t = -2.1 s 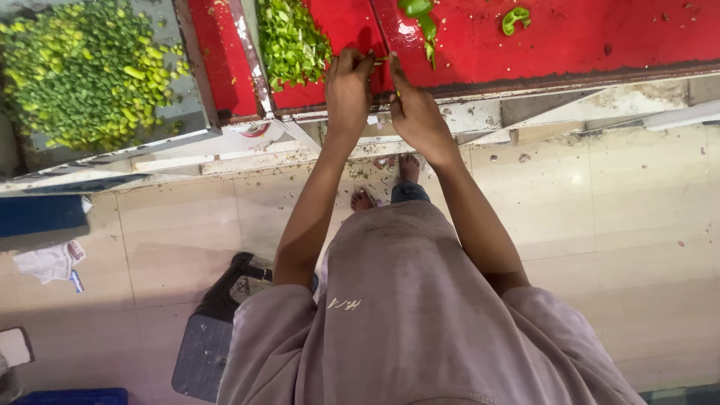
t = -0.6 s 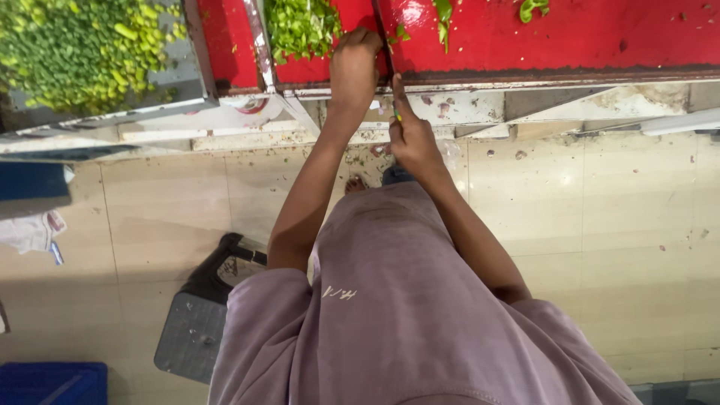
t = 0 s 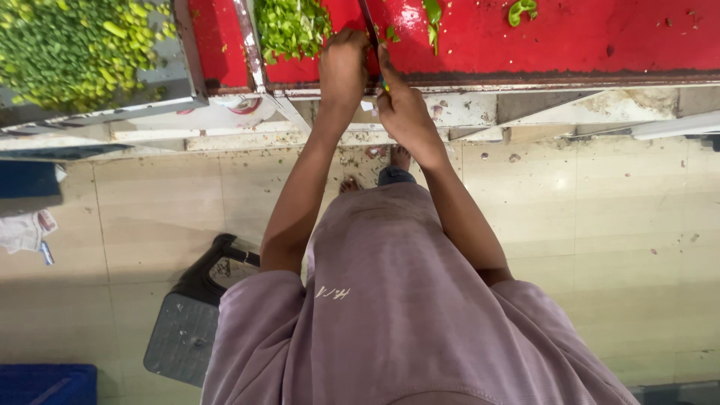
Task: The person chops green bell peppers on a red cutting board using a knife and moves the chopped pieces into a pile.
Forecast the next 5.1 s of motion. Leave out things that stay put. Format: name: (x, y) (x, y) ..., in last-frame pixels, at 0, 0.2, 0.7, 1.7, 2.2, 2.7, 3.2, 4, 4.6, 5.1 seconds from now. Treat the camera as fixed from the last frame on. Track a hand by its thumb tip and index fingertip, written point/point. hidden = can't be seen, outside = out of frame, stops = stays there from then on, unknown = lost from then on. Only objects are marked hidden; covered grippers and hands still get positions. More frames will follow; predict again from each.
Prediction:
long knife with blue and yellow handle: (376, 45) (376, 46) (376, 46) (369, 77) (433, 84) (391, 77) (374, 79) (365, 71) (356, 68) (352, 72)
thin green pepper strip: (433, 37) (433, 37) (433, 37) (433, 37) (390, 40) (357, 43) (330, 45) stops
dark green pepper slice: (432, 11) (432, 11) (432, 11) (432, 11) (386, 20) (356, 26) (333, 31) (344, 22) stops
left hand: (360, 52)/(363, 48) (359, 51)/(363, 46) (348, 57)/(349, 37) (328, 141)/(327, 127) (373, 77)/(402, 61) (352, 70)/(376, 52) (332, 70)/(347, 46) (341, 56)/(349, 48) (327, 52)/(335, 41) (323, 61)/(327, 50)
right hand: (382, 94)/(383, 42) (384, 97)/(384, 47) (381, 91)/(383, 36) (372, 155)/(381, 105) (411, 166)/(435, 117) (398, 153)/(408, 106) (385, 146)/(388, 93) (377, 129)/(381, 90) (370, 125)/(371, 85) (364, 124)/(364, 84)

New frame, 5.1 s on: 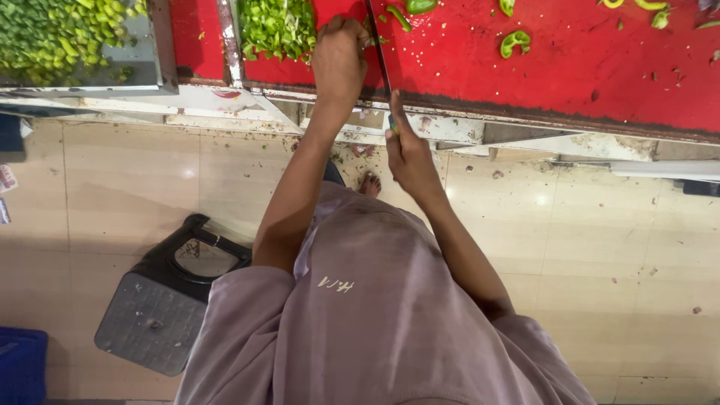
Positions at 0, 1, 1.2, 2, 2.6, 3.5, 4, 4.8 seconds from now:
long knife with blue and yellow handle: (384, 70) (377, 69) (376, 64) (382, 69) (384, 70) (416, 55) (381, 77) (378, 66)
thin green pepper strip: (372, 42) (375, 43) (378, 45) (371, 43) (357, 47) (367, 46) (367, 46) (364, 51)
left hand: (351, 53)/(358, 43) (353, 45)/(356, 41) (355, 42)/(356, 42) (355, 42)/(355, 38) (352, 46)/(356, 37) (352, 41)/(343, 18) outside (363, 51)/(362, 46)
right hand: (387, 125)/(393, 84) (385, 132)/(393, 92) (384, 128)/(392, 83) (389, 122)/(393, 80) (395, 123)/(401, 86) (427, 121)/(434, 80) (387, 143)/(392, 100) (385, 128)/(390, 81)

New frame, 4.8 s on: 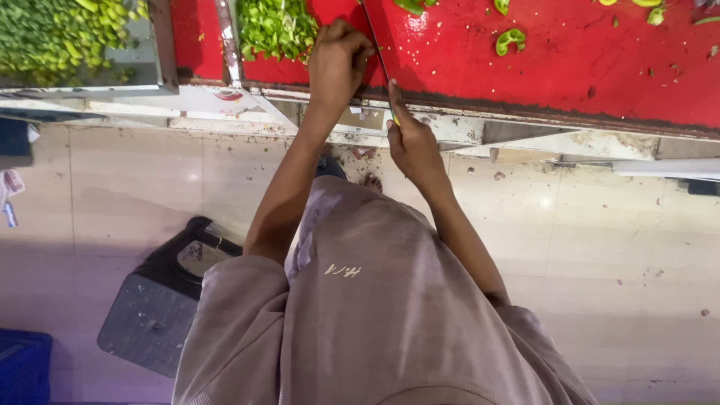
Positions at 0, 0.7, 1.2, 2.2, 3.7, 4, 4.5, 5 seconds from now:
long knife with blue and yellow handle: (382, 65) (383, 61) (405, 55) (389, 56) (396, 51) (396, 56) (437, 48) (426, 61)
thin green pepper strip: (369, 49) (361, 39) (370, 40) (372, 39) (364, 29) (364, 29) hidden hidden
dark green pepper slice: (408, 6) (408, 6) (408, 6) (408, 6) (408, 6) (408, 6) (408, 6) (406, 44)
left hand: (368, 51)/(366, 45) (362, 42)/(357, 36) (357, 45)/(359, 40) (355, 48)/(356, 46) (349, 43)/(344, 41) (334, 42)/(331, 39) (377, 57)/(379, 36) (396, 44)/(394, 42)
right hand: (389, 126)/(394, 79) (389, 112)/(392, 68) (410, 109)/(422, 67) (398, 113)/(404, 71) (409, 106)/(413, 72) (409, 137)/(408, 85) (438, 118)/(456, 71) (429, 140)/(442, 96)

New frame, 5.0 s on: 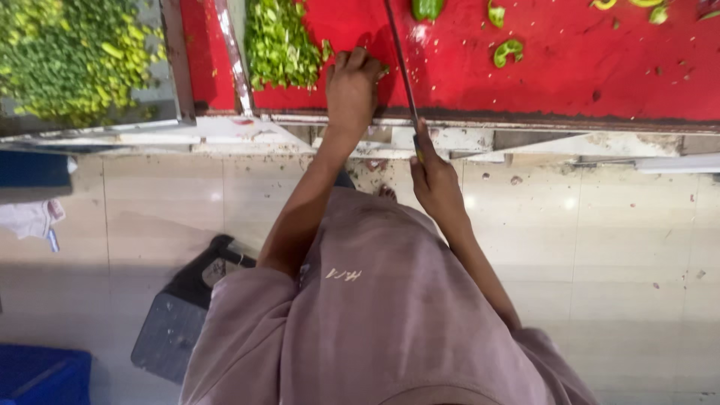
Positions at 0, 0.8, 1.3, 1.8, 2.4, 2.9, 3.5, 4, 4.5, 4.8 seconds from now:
long knife with blue and yellow handle: (407, 84) (390, 96) (382, 87) (376, 82) (370, 80) (376, 87) (380, 90) (369, 68) (362, 71) (373, 96)
dark green pepper slice: (380, 72) (373, 75) (373, 75) (371, 76) (367, 67) (368, 72) (369, 77) (367, 76) (364, 74) (364, 63)
left hand: (381, 70)/(379, 68) (364, 82)/(368, 80) (361, 78)/(365, 74) (361, 80)/(363, 75) (355, 72)/(360, 69) (361, 70)/(358, 62) (358, 73)/(360, 71) stops
right hand: (416, 157)/(425, 116) (401, 167)/(403, 126) (396, 153)/(392, 107) (393, 143)/(387, 95) (393, 152)/(386, 105) (395, 145)/(390, 99) (398, 147)/(392, 105) (388, 118)/(376, 72) (383, 118)/(368, 71) (392, 154)/(382, 109)

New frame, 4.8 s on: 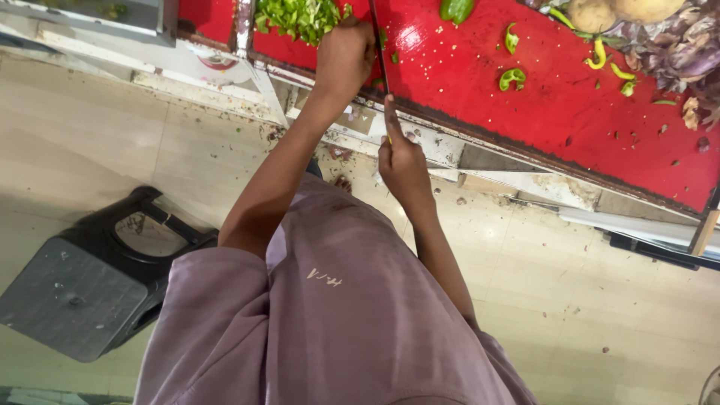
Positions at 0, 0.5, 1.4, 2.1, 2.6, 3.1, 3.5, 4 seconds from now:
long knife with blue and yellow handle: (384, 77) (383, 72) (409, 46) (405, 65) (407, 67) (397, 56) (391, 71) (389, 76)
dark green pepper slice: (380, 39) (379, 32) (392, 43) (389, 48) (391, 56) (386, 51) (379, 53) (368, 52)
left hand: (365, 47)/(367, 45) (367, 38)/(367, 28) (377, 84)/(376, 44) (382, 53)/(389, 37) (383, 54)/(382, 48) (375, 47)/(378, 45) (372, 39)/(374, 38) (307, 87)/(305, 64)
right hand: (384, 142)/(390, 94) (384, 137)/(391, 89) (404, 123)/(418, 74) (398, 135)/(415, 97) (397, 132)/(415, 95) (387, 121)/(404, 82) (386, 133)/(400, 92) (360, 155)/(380, 105)

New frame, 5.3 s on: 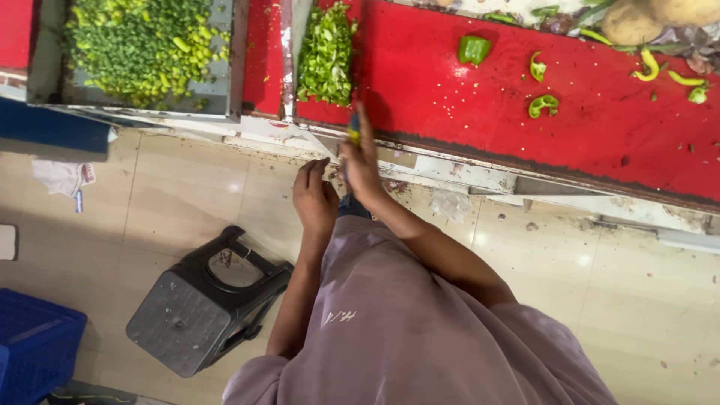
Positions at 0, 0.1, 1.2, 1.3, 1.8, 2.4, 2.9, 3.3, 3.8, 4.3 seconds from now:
long knife with blue and yellow handle: (359, 84) (383, 83) (465, 167) (477, 170) (481, 130) (451, 114) (462, 122) (455, 118) (445, 116) (450, 90)
large green bell pepper chunk: (474, 49) (474, 49) (443, 62) (441, 97) stops
left hand: (322, 184)/(325, 160) (323, 181)/(325, 157) (447, 60)/(435, 37) (445, 90)/(427, 76) (433, 106)/(444, 82) (433, 101)/(437, 79) (442, 101)/(427, 83) (438, 107)/(440, 93) (433, 106)/(433, 100) (428, 108)/(437, 98)
right hand: (343, 141)/(361, 105) (359, 152)/(376, 116) (465, 240)/(474, 210) (468, 234)/(476, 203) (472, 190)/(488, 160) (452, 153)/(461, 120) (456, 159)/(457, 149) (453, 165)/(469, 120) (435, 181)/(448, 135) (449, 148)/(461, 99)

